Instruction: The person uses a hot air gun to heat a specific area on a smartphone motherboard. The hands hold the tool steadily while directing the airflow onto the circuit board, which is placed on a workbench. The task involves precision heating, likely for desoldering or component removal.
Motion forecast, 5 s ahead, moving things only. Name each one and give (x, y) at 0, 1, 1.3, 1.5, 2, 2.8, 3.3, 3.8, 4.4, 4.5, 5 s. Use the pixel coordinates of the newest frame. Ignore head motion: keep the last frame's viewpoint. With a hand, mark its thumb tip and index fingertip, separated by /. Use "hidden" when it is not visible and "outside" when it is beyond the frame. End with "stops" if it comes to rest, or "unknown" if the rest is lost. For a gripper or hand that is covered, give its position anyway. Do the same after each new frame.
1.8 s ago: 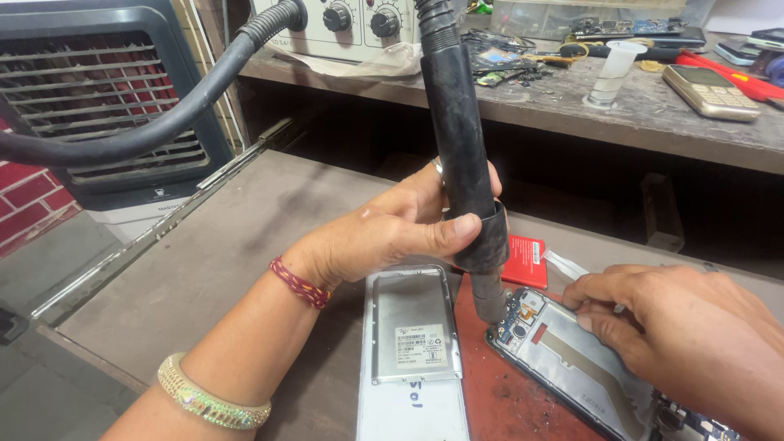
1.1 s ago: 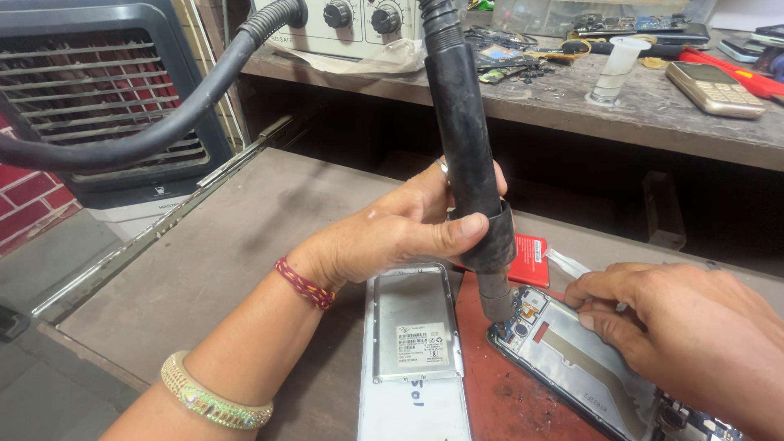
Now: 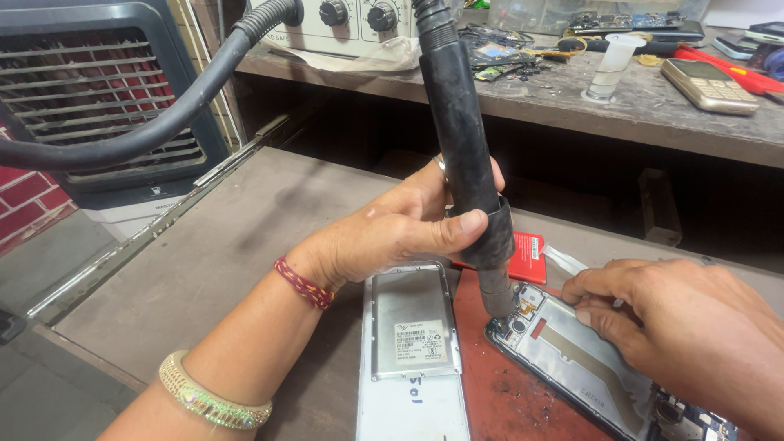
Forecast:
left hand: (485, 219)/(498, 188) (493, 232)/(510, 193) (491, 227)/(507, 192) (486, 220)/(499, 193) (491, 225)/(505, 192) (483, 204)/(492, 178) (487, 216)/(498, 188) (483, 213)/(495, 184) (486, 212)/(498, 185) (486, 215)/(500, 188) (476, 205)/(488, 182)

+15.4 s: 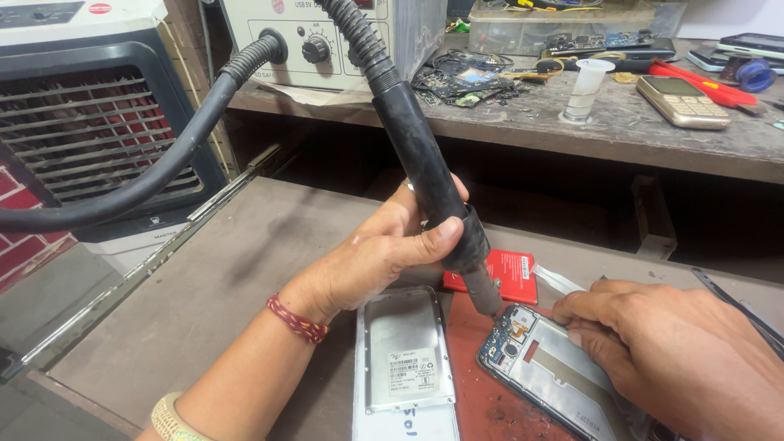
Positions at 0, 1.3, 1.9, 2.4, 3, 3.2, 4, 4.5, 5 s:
left hand: (457, 221)/(464, 193) (466, 233)/(473, 200) (472, 235)/(477, 203) (458, 224)/(465, 195) (461, 228)/(468, 195) (461, 227)/(468, 194) (456, 223)/(463, 197) (460, 227)/(465, 194) (458, 224)/(463, 189)

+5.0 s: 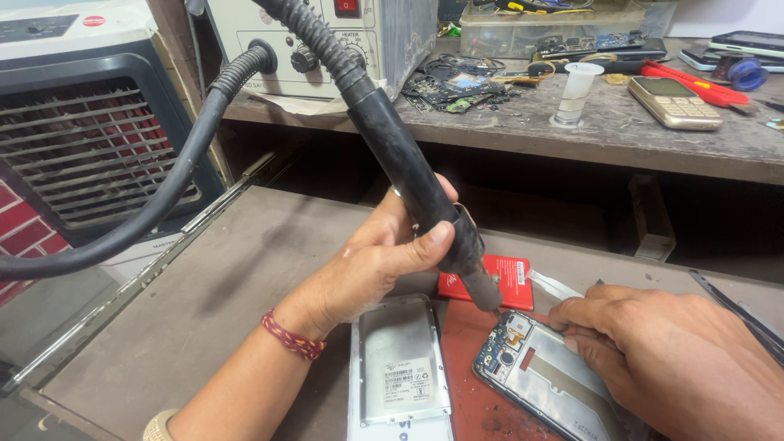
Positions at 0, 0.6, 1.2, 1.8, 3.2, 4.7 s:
black hot air gun: (413, 175) (422, 183) (418, 180) (425, 187) (424, 185) (393, 160)
opened smartphone with exposed circuit board: (583, 403) (583, 403) (583, 403) (583, 403) (583, 403) (529, 336)
left hand: (448, 231)/(454, 195) (457, 240)/(462, 204) (454, 237)/(459, 201) (460, 244)/(467, 209) (457, 244)/(466, 213) (432, 200)/(442, 172)
right hand: (579, 345)/(560, 328) (577, 342)/(558, 327) (575, 344)/(554, 326) (576, 344)/(557, 327) (581, 347)/(559, 326) (553, 288)/(548, 278)

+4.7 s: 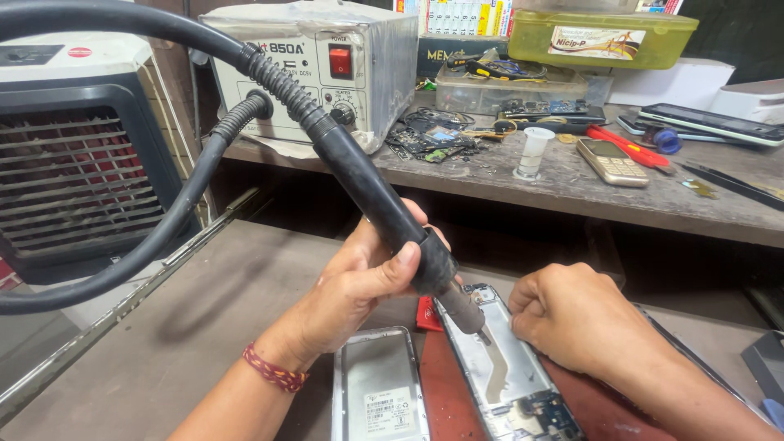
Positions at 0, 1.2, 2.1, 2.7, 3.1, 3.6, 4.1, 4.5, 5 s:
black hot air gun: (381, 208) (421, 248) (425, 248) (425, 248) (425, 246) (427, 250) (426, 242) (418, 244) (421, 246)
left hand: (416, 246)/(424, 219) (442, 316)/(458, 287) (444, 315)/(460, 285) (442, 313)/(460, 286) (443, 310)/(462, 285) (445, 315)/(463, 283) (439, 304)/(456, 274) (440, 310)/(457, 283) (443, 311)/(459, 285)
right hand: (522, 325)/(517, 315) (539, 391)/(538, 371) (538, 386)/(535, 366) (527, 383)/(528, 359) (537, 385)/(536, 359) (538, 385)/(539, 361) (536, 381)/(537, 359) (535, 383)/(532, 362) (537, 387)/(540, 362)

